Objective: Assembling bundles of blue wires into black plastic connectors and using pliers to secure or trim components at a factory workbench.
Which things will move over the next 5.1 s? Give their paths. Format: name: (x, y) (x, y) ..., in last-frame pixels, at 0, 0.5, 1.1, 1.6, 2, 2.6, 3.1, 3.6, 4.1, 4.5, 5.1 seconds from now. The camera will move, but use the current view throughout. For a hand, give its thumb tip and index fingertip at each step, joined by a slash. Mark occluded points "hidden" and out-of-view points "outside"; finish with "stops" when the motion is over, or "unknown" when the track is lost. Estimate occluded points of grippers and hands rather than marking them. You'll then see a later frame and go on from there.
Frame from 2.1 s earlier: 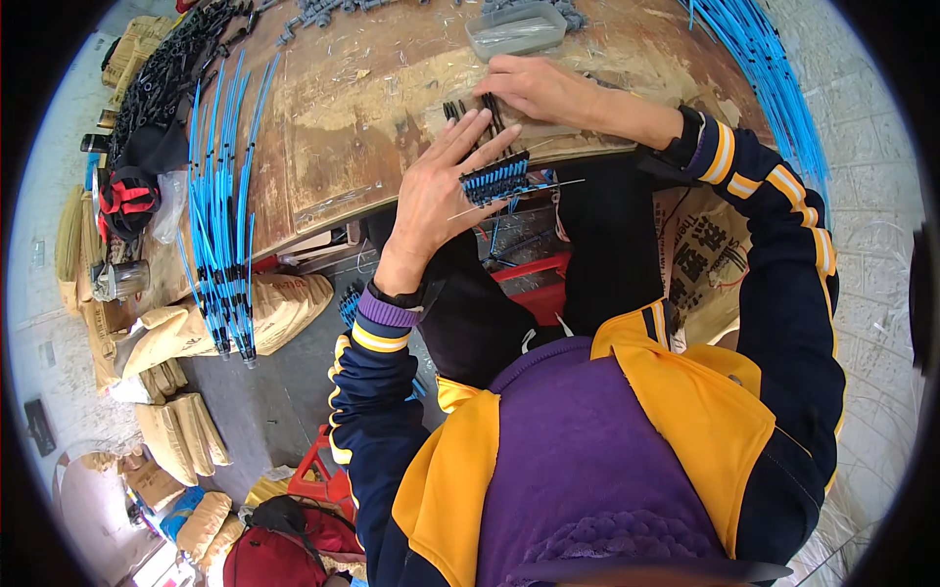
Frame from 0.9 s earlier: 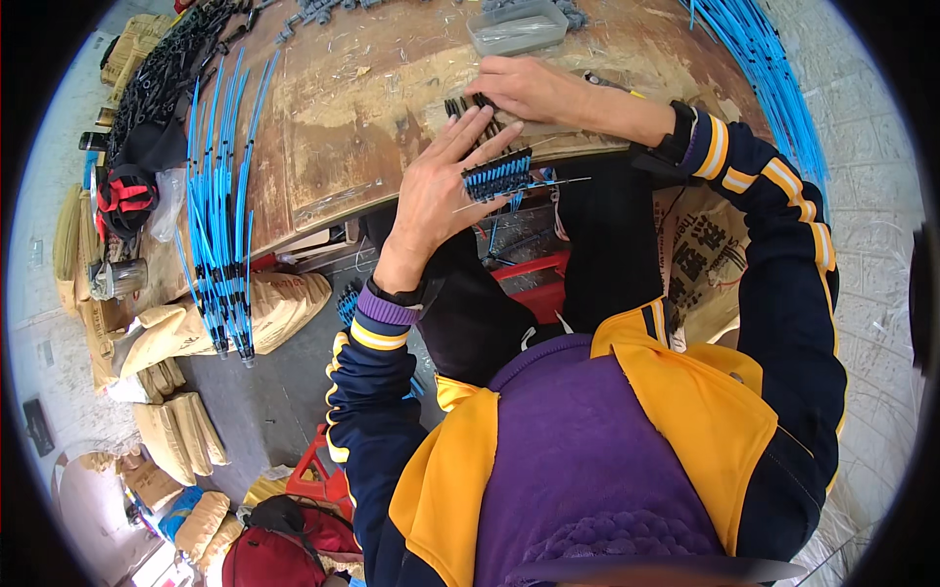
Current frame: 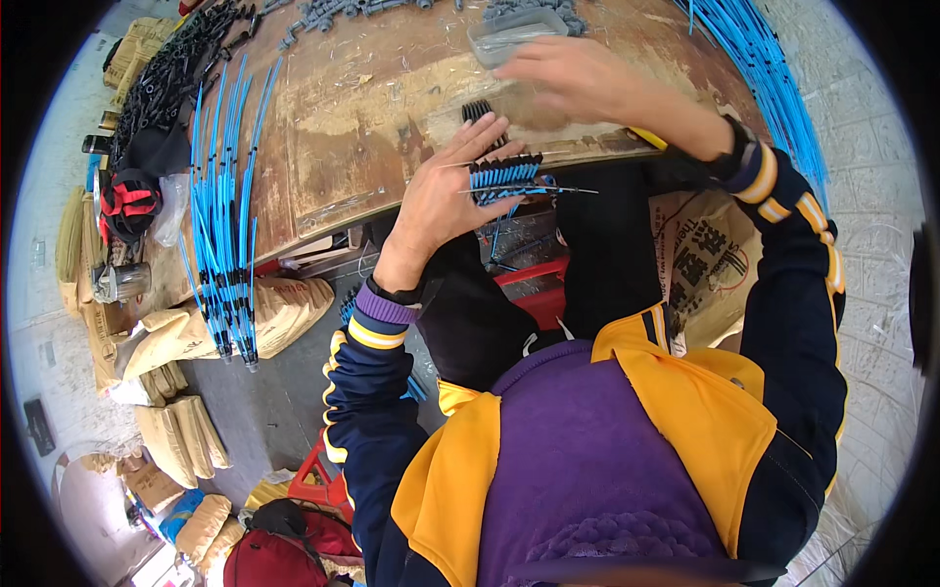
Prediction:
bundle of blue ribs with black tips: (504, 176) (501, 151) (554, 213) (541, 187) (534, 190) (542, 187) (536, 194) (551, 199) (556, 187) (548, 193) (534, 195)
left hand: (512, 192)/(525, 141) (527, 188)/(521, 146) (497, 206)/(503, 198) (572, 25)/(573, 11) (486, 23)/(485, 17) (526, 18)/(523, 3) (457, 38)/(459, 26) outside outside (428, 14)/(438, 4) outside
right hand: (539, 91)/(505, 67) (483, 178)/(479, 148) (532, 207)/(521, 178) (524, 203)/(514, 179) (516, 205)/(508, 181) (525, 201)/(514, 181) (515, 199)/(505, 187) (534, 206)/(522, 184) (539, 196)/(528, 177) (528, 199)/(514, 179) (513, 199)/(501, 180)

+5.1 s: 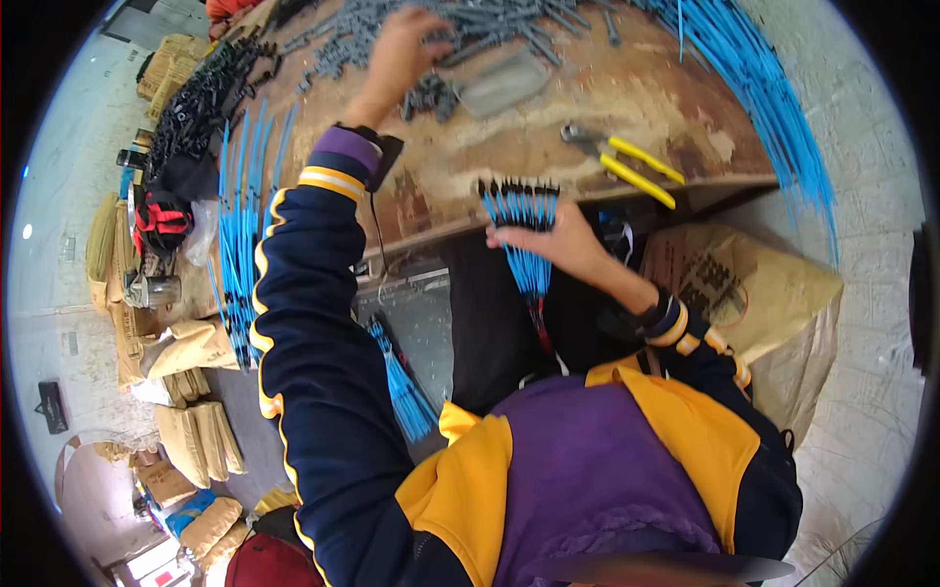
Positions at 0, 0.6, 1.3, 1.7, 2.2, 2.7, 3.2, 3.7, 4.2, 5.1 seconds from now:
grey plastic notched hub: hidden (432, 196) (465, 161) (465, 162) (471, 160) (475, 153) (471, 158) (470, 159) (479, 158) (476, 153)
left hand: (441, 37)/(447, 22) (433, 194)/(431, 170) (453, 169)/(454, 136) (453, 173)/(449, 138) (458, 174)/(454, 139) (457, 166)/(462, 142) (483, 186)/(458, 148) (478, 185)/(457, 151) (482, 182)/(464, 147) (475, 179)/(465, 146)
right hand: (503, 238)/(494, 220) (512, 224)/(501, 207) (512, 229)/(501, 205) (513, 228)/(499, 206) (511, 228)/(498, 204) (506, 221)/(494, 200) (504, 224)/(492, 205) (507, 232)/(501, 199) (526, 230)/(538, 189) (517, 209)/(521, 195)

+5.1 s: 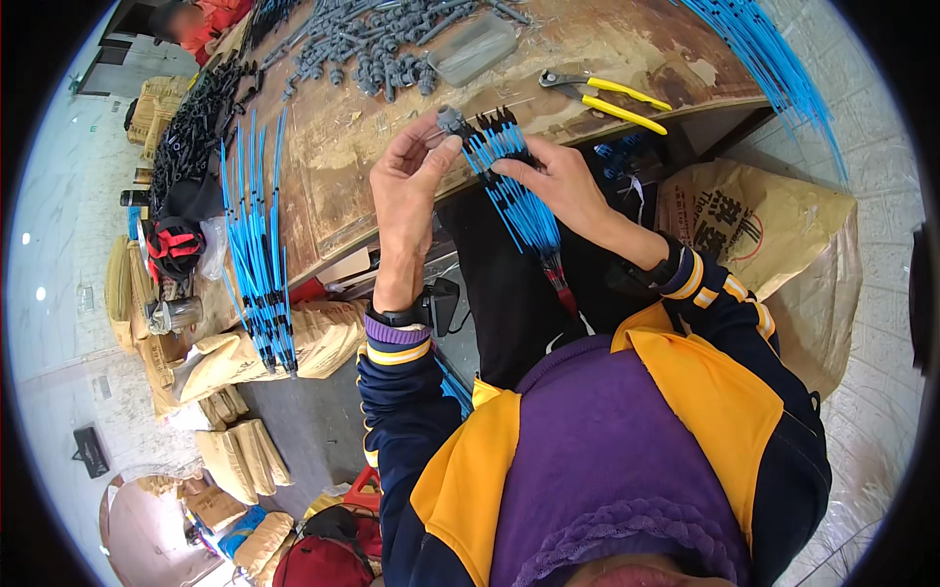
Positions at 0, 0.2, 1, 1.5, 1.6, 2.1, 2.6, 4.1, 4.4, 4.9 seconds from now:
bundle of blue ribs with black tips: (514, 191) (516, 191) (503, 205) (511, 199) (508, 194) (507, 211) (511, 211) (484, 217) (480, 217) (464, 237)
grey plastic notched hub: (449, 119) (454, 117) (436, 132) (450, 116) (450, 113) (433, 131) (441, 133) (398, 154) (395, 160) (390, 202)
left hand: (453, 143)/(438, 115) (454, 142)/(440, 114) (427, 154)/(428, 124) (440, 139)/(438, 106) (441, 138)/(431, 111) (455, 146)/(438, 141) (464, 146)/(445, 139) (414, 162)/(426, 130) (412, 161)/(418, 140) (419, 200)/(408, 192)
right hand: (501, 165)/(505, 152) (504, 161)/(504, 151) (485, 163)/(481, 161) (495, 165)/(487, 166) (494, 161)/(491, 161) (484, 168)/(482, 167) (489, 171)/(489, 163) (453, 178)/(476, 185) (444, 183)/(469, 187) (455, 214)/(449, 197)

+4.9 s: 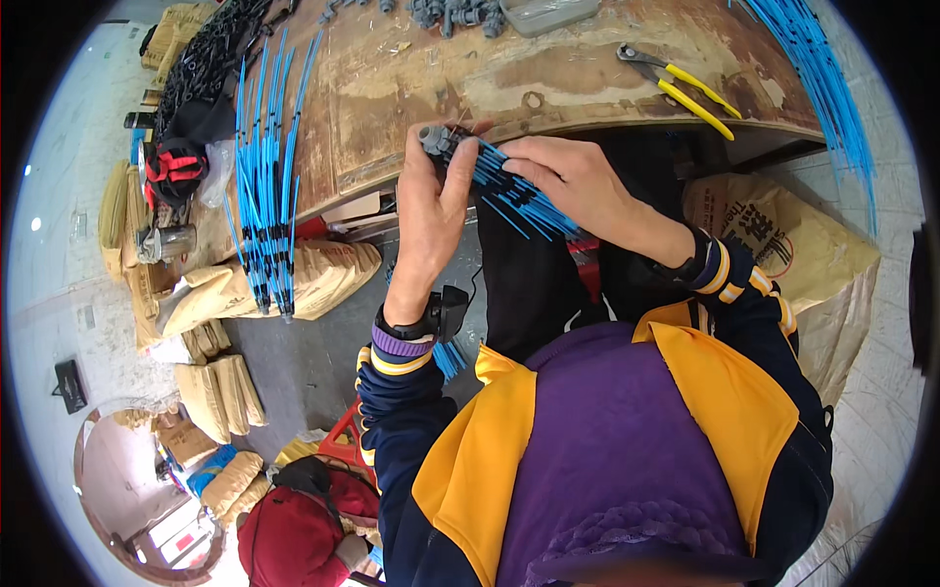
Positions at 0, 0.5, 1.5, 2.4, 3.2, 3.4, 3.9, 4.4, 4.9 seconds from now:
bundle of blue ribs with black tips: (514, 194) (519, 198) (553, 205) (538, 212) (530, 204) (530, 189) (532, 203) (530, 214) (532, 223)
grey plastic notched hub: (438, 141) (456, 134) (522, 144) (521, 153) (504, 138) (493, 113) (494, 132) (496, 151) (497, 162)
yellow-handled pliers: (677, 82) (677, 82) (640, 137) (621, 183) (605, 180) (596, 121) (600, 137) (606, 167) (601, 176)
left hand: (474, 144)/(460, 134) (500, 153)/(491, 127) (563, 163)/(552, 154) (547, 176)/(547, 153) (535, 154)/(544, 122) (534, 140)/(539, 106) (540, 155)/(539, 121) (537, 170)/(531, 157) (537, 180)/(532, 164)
right hand: (509, 167)/(504, 147) (514, 181)/(510, 163) (633, 170)/(611, 149) (622, 213)/(608, 167) (608, 203)/(588, 163) (610, 158)/(602, 104) (616, 172)/(611, 141) (604, 177)/(623, 202) (591, 198)/(617, 220)

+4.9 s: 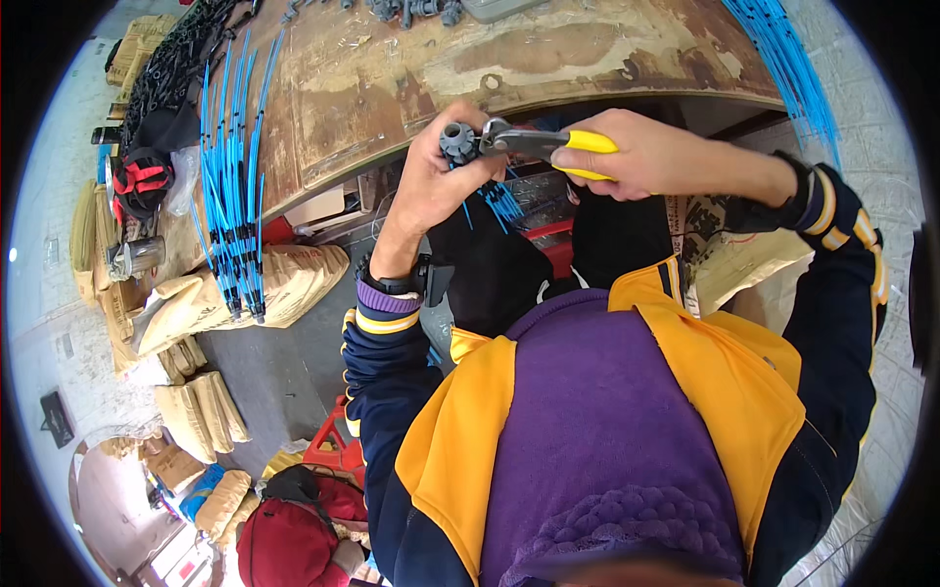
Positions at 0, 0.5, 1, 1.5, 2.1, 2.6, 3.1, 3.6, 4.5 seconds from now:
bundle of blue ribs with black tips: (496, 198) (493, 190) (483, 187) (491, 188) (500, 185) (493, 166) (488, 171) (488, 185) (502, 181)
grey plastic notched hub: (458, 141) (447, 127) (414, 137) (433, 140) (447, 122) (458, 98) (454, 107) (434, 132) (454, 127)
yellow-handled pliers: (562, 148) (553, 128) (542, 150) (540, 145) (561, 122) (570, 107) (559, 128) (536, 147) (557, 127)
left hand: (499, 156)/(493, 141) (498, 144)/(488, 128) (479, 150)/(467, 121) (498, 169)/(488, 135) (513, 152)/(498, 98) (512, 128)/(501, 81) (509, 139)/(495, 87) (492, 147)/(474, 116) (512, 150)/(487, 134)
right hand: (553, 169)/(582, 191) (560, 154)/(561, 144) (541, 169)/(530, 158) (550, 166)/(527, 132) (576, 134)/(565, 91) (596, 147)/(579, 125) (580, 177)/(562, 137) (529, 173)/(553, 180) (564, 156)/(602, 153)

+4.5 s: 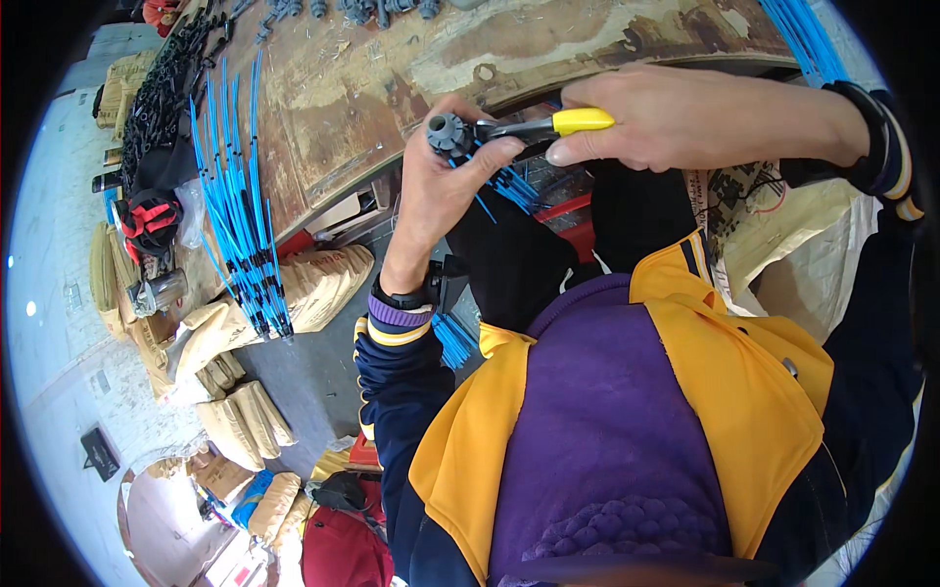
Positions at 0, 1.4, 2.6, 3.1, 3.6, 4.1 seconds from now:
bundle of blue ribs with black tips: (507, 183) (555, 147) (488, 216) (485, 213) (484, 240) (511, 219)
yellow-handled pliers: (554, 126) (620, 20) stops
left hand: (513, 149)/(483, 135) (282, 229)/(312, 224) (495, 239)/(494, 225) (478, 223)/(480, 212) (478, 234)/(487, 227) (493, 245)/(497, 218)
right hand: (568, 152)/(608, 141) (536, 234)/(519, 212) (531, 225)/(523, 193) (527, 220)/(510, 192) (524, 217)/(502, 212) (538, 205)/(521, 196)

